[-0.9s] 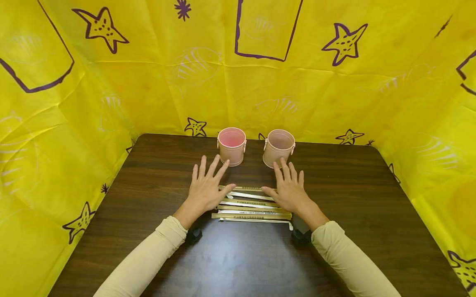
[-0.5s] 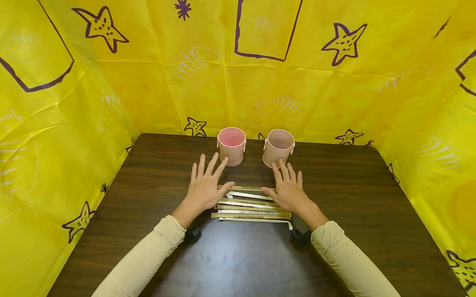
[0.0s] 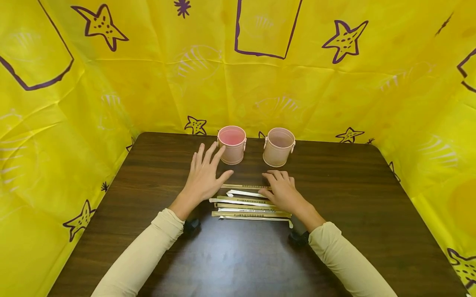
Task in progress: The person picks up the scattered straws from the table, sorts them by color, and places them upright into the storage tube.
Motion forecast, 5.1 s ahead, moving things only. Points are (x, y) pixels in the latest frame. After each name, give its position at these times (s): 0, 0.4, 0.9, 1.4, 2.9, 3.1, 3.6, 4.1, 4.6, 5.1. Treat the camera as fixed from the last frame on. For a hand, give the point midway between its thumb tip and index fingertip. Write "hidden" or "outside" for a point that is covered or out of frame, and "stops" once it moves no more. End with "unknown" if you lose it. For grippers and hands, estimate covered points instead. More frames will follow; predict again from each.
brown paper-wrapped straw: (253, 186) (253, 186) (253, 187) (254, 189) (275, 138) (279, 123) (266, 121) (252, 127) (246, 132) (245, 137)
left hand: (225, 159) (227, 139) (232, 128) (232, 130) (232, 133) stops
right hand: (259, 184) (256, 187) (247, 187) (246, 190) (271, 136) (273, 121) (263, 119) (247, 125) (239, 132) (245, 133)

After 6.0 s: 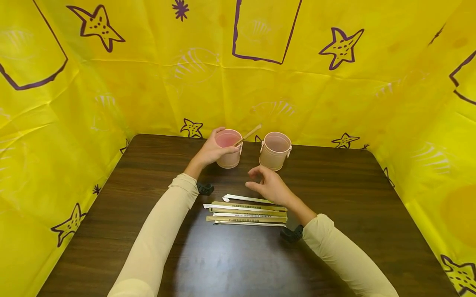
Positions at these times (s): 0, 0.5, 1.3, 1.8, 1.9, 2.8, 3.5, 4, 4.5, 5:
brown paper-wrapped straw: (248, 205) (247, 206) (247, 207) (255, 193) (257, 188) (272, 147) (259, 131) (246, 133) stops
right hand: (245, 180) (247, 204) (244, 208) (254, 196) (257, 192) (264, 149) (249, 132) (238, 134) (234, 137) (244, 145)

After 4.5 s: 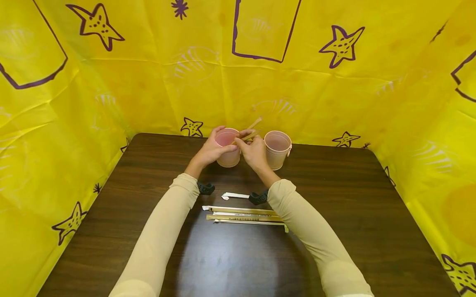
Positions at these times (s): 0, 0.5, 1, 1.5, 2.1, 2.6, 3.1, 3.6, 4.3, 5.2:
brown paper-wrapped straw: (247, 211) (247, 211) (247, 211) (247, 212) (249, 205) (248, 204) (250, 201) (256, 191) (273, 148) (264, 131)
white wrapped straw with bent tip: (239, 210) (239, 210) (239, 210) (240, 210) (243, 204) stops
right hand: (234, 136) (244, 144) (245, 181) (248, 210) (248, 208) (247, 207) (250, 203) (257, 193) (267, 156) (252, 133)

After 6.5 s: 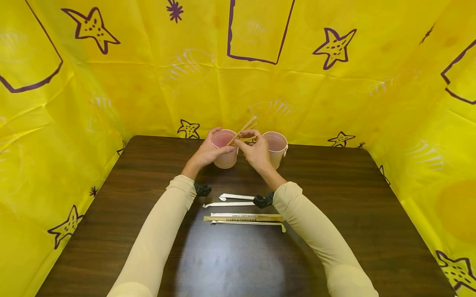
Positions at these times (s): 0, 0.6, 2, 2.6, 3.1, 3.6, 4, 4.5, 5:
thin white wrapped straw: (247, 223) (247, 223) (246, 223) (250, 210) (260, 181) (256, 202) (254, 211) stops
right hand: (236, 137) (243, 162) (238, 225) (244, 210) (252, 182) (247, 201) (242, 216) (238, 223) (236, 218)

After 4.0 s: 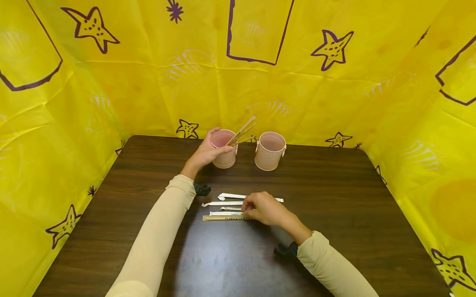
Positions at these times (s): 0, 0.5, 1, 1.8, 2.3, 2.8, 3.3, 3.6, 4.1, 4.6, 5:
brown paper-wrapped straw: (242, 218) (243, 220) (243, 215) (257, 186) (255, 168) (269, 136) (259, 133) (250, 131) (240, 134) stops
right hand: (241, 215) (237, 222) (235, 218) (251, 185) (252, 167) (262, 139) (253, 133) (244, 134) (236, 135) (232, 136) (236, 143)

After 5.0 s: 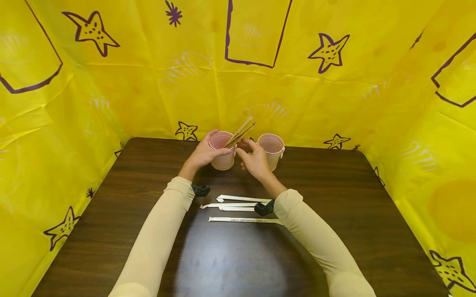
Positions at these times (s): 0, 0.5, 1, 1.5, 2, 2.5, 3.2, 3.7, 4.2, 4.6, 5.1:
white wrapped straw with printed text: (246, 220) (246, 220) (246, 220) (247, 221) (248, 224) (247, 223) (248, 219) (261, 220) (282, 200) (292, 172) (314, 136)
left hand: (221, 139) (223, 139) (230, 139) (268, 152) (275, 140) (273, 142) stops
right hand: (235, 144) (240, 183) (240, 213) (236, 224) (236, 227) (235, 227) (236, 226) (248, 227) (273, 205) (286, 173) (311, 136)

